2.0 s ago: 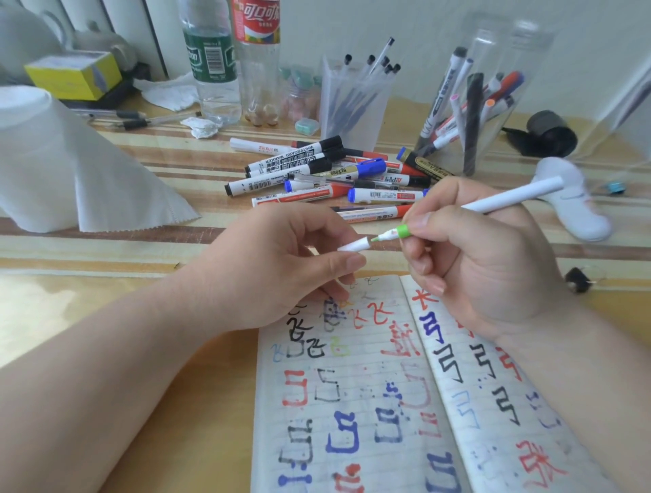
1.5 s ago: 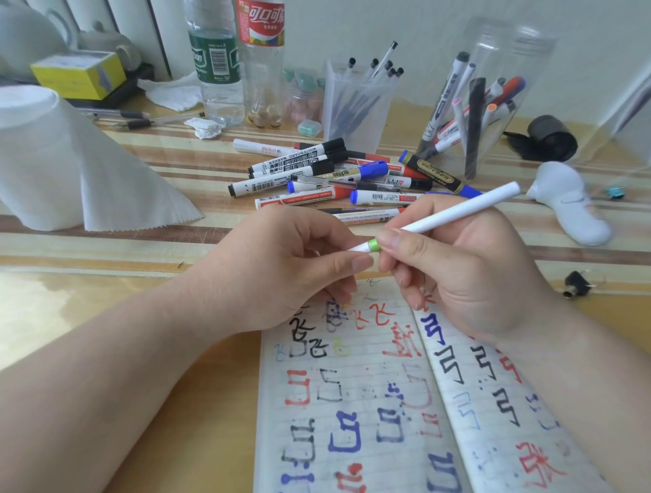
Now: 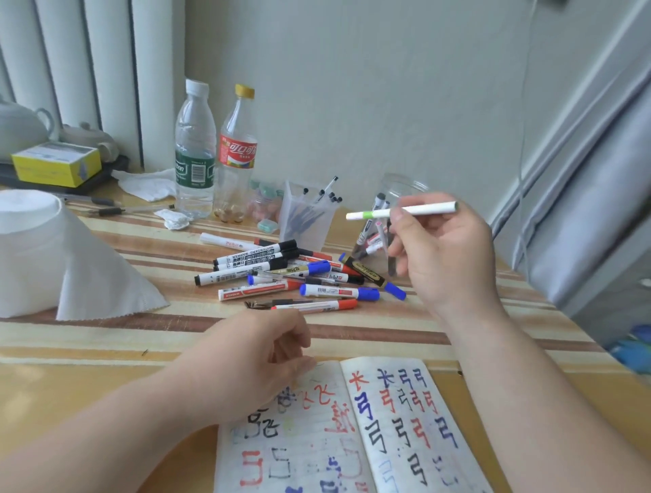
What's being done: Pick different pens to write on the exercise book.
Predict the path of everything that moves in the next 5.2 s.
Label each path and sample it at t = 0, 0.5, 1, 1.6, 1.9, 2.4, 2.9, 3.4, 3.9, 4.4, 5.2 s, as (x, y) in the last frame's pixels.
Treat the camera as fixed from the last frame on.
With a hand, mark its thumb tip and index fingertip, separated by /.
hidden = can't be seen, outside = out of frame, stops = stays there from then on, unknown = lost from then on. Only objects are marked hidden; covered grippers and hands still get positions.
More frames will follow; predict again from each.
white marker with red ends: (317, 306) (317, 306) (303, 307) (362, 312) (356, 318) (382, 331) (376, 315) (372, 313) (379, 311) (352, 361) (341, 370)
red marker cap: (348, 304) (348, 304) (343, 323) (336, 351) (317, 344) (325, 349) (321, 325) (323, 319) (311, 317) (301, 315) (302, 326)
left hand: (315, 361)/(303, 351) (317, 362)/(328, 312) (293, 357)/(320, 335) (323, 357)/(314, 341) (331, 358)/(316, 353) (335, 356)/(314, 376) (330, 328)/(303, 358) (321, 317)/(293, 343) (317, 305)/(291, 341) (304, 314)/(286, 351) (301, 325)/(288, 355)
right hand: (397, 209)/(399, 206) (427, 175)/(432, 165) (328, 311)/(311, 308) (353, 311)/(353, 318) (348, 317)/(342, 319) (349, 332)/(343, 342) (340, 316)/(345, 327) (346, 313)/(347, 321) (355, 298)/(357, 309) (323, 388)/(320, 393) (303, 399)/(310, 396)

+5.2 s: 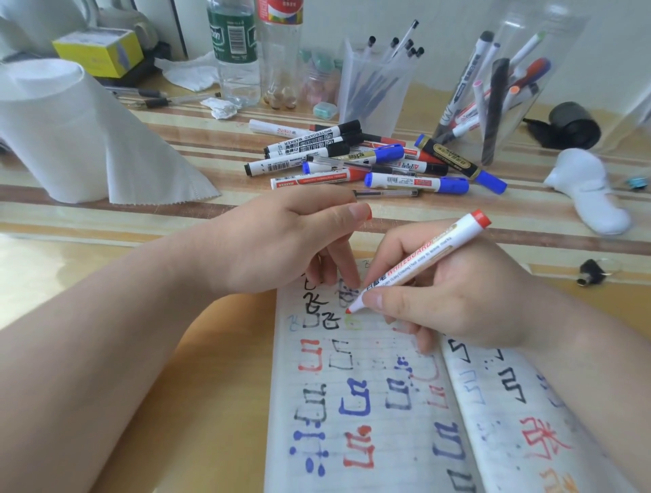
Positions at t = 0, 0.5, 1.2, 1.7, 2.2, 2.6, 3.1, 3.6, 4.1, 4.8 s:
white marker with red ends: (419, 261) (417, 261) (417, 272) (421, 261) (415, 263) (459, 213) (504, 183) (460, 200) (449, 187) (478, 137)
red marker cap: (367, 213) (367, 213) (367, 216) (367, 216) (363, 214) (363, 219) (372, 217) (374, 223) (375, 214) (416, 177)
left hand: (365, 208)/(350, 247) (366, 207)/(350, 249) (370, 208)/(354, 249) (365, 211)/(347, 250) (361, 215)/(348, 250) (367, 225)/(354, 244) (379, 226)/(370, 231) (386, 231)/(376, 234) (382, 214)/(353, 238) (397, 261)/(413, 239)
right hand: (368, 293)/(377, 291) (365, 288)/(382, 289) (358, 311)/(376, 304) (370, 295)/(380, 295) (361, 300)/(379, 299) (405, 250)/(419, 258) (436, 201)/(442, 206) (402, 208)/(401, 210) (430, 180)/(435, 217) (467, 121)/(462, 128)

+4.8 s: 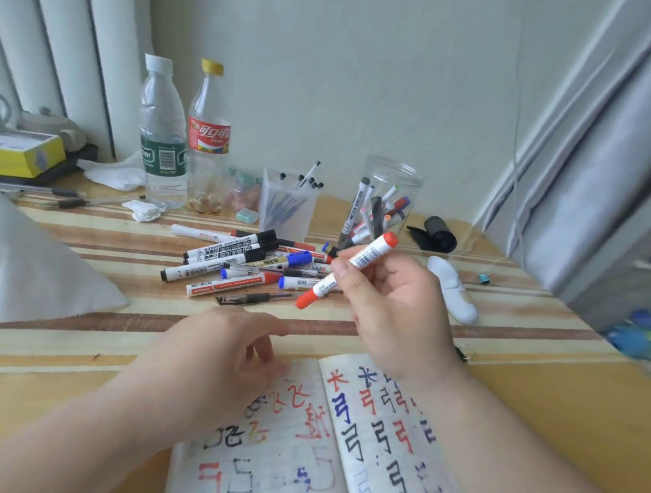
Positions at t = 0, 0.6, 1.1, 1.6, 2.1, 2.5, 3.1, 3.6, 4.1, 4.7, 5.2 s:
white marker with red ends: (348, 269) (406, 152) (357, 195) stops
white and gold marker with blue ends: (308, 284) (308, 284) (311, 283) (352, 267) (321, 315) (329, 313) (336, 350) (323, 365) stops
red marker cap: (306, 299) (378, 176) hidden hidden hidden hidden hidden hidden hidden hidden hidden
blue marker cap: (351, 287) (351, 287) (346, 297) (341, 308) (272, 332) (277, 334) (250, 300) (261, 301) (272, 323) stops
left hand: (298, 367)/(310, 346) (288, 357)/(295, 325) (278, 365)/(295, 338) (286, 349)/(288, 330) (293, 337)/(274, 341) (286, 333)/(260, 366) (260, 305)/(255, 326) (271, 301)/(269, 327) (285, 329)/(262, 352) (269, 330)/(252, 353) (269, 332)/(255, 358)
right hand: (339, 259)/(337, 264) (410, 142)/(409, 135) (338, 287)/(318, 273) (343, 275)/(355, 273) (296, 311)/(290, 320) (291, 321)/(290, 324) (301, 374)/(297, 377) (296, 388)/(283, 389) (293, 394)/(282, 389) (290, 393)/(303, 385) (286, 388)/(305, 384)

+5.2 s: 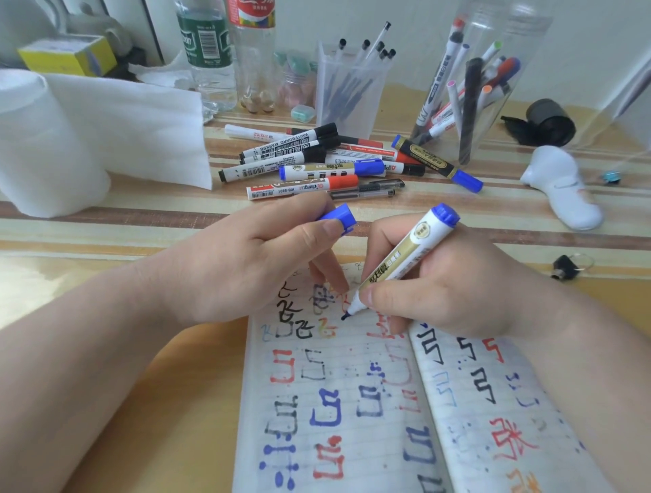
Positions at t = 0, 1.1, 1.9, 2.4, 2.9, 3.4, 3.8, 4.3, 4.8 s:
white and gold marker with blue ends: (401, 261) (405, 258) (474, 188) (420, 201) (412, 201) (402, 182) (430, 107) outside (478, 56)
blue marker cap: (338, 219) (338, 220) (350, 237) (343, 225) (340, 223) (342, 221) (358, 149) outside hidden
left hand: (335, 223)/(320, 256) (335, 225)/(321, 256) (358, 250)/(349, 248) (362, 234)/(347, 234) (359, 224)/(329, 243) (368, 240)/(356, 218) (357, 241)/(357, 211) (356, 245)/(351, 252) (357, 251)/(353, 264)
right hand: (355, 287)/(377, 282) (366, 291)/(377, 286) (423, 212)/(434, 210) (390, 213)/(385, 211) (379, 209)/(383, 222) (427, 156)/(430, 167) (467, 88)/(454, 86) outside (373, 166)/(346, 151)

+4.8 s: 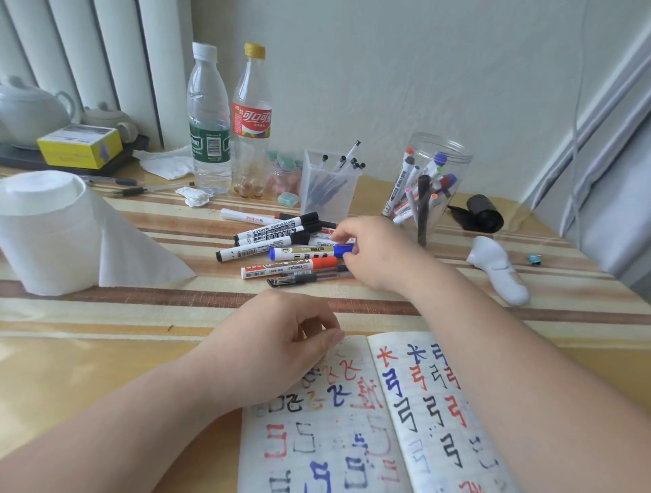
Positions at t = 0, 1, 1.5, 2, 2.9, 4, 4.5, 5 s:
white and gold marker with blue ends and black squares: (311, 252) (380, 304) (403, 313) (406, 307) (419, 350) (415, 349) (417, 352) (418, 343)
blue marker cap: (343, 250) (329, 320) (343, 330) (353, 330) (341, 328) (342, 334) (339, 333) (336, 330)
left hand: (341, 330)/(338, 341) (353, 331)/(341, 317) (368, 334)/(367, 349) (383, 335)/(366, 368) (362, 330)/(350, 362) (365, 339)/(367, 357) (365, 338)/(372, 352) (358, 342)/(366, 347)
right hand: (350, 250)/(327, 237) (354, 320)/(348, 311) (368, 309)/(375, 320) (366, 291)/(395, 324) (386, 375)/(385, 362) (379, 368)/(386, 369) (382, 382)/(390, 378) (382, 361)/(396, 364)

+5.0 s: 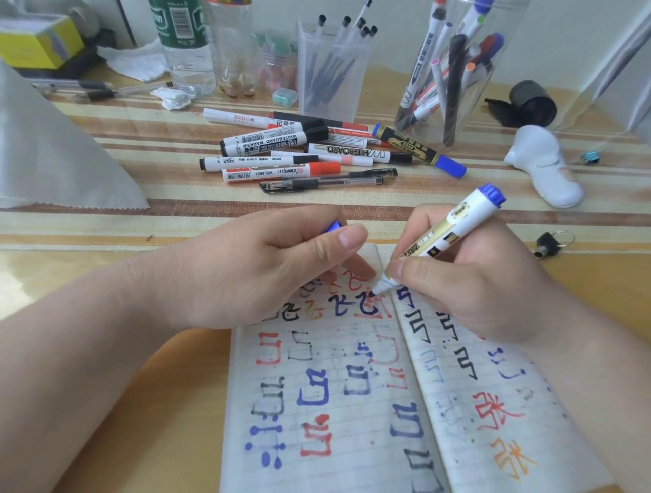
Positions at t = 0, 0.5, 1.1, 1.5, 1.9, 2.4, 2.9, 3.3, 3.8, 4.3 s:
white and gold marker with blue ends and black squares: (437, 240) (431, 246) (487, 193) (455, 207) (400, 203) (377, 208) (422, 140) outside (475, 0) (475, 0)
blue marker cap: (333, 228) (328, 248) (345, 238) (350, 245) (326, 215) (306, 200) (347, 177) outside hidden hidden
left hand: (358, 238)/(373, 251) (343, 226)/(351, 269) (355, 254)/(362, 237) (370, 255)/(369, 241) (358, 227)/(342, 216) (351, 188)/(327, 218) (339, 177)/(333, 145) (344, 204)/(331, 223) (286, 207)/(300, 233) (264, 192)/(276, 223)
right hand: (392, 266)/(409, 268) (386, 272)/(401, 277) (437, 207)/(443, 207) (400, 236)/(402, 231) (437, 208)/(430, 198) (404, 228)/(413, 225) (441, 156)/(433, 147) outside (328, 127)/(320, 120) (290, 173)/(292, 169)

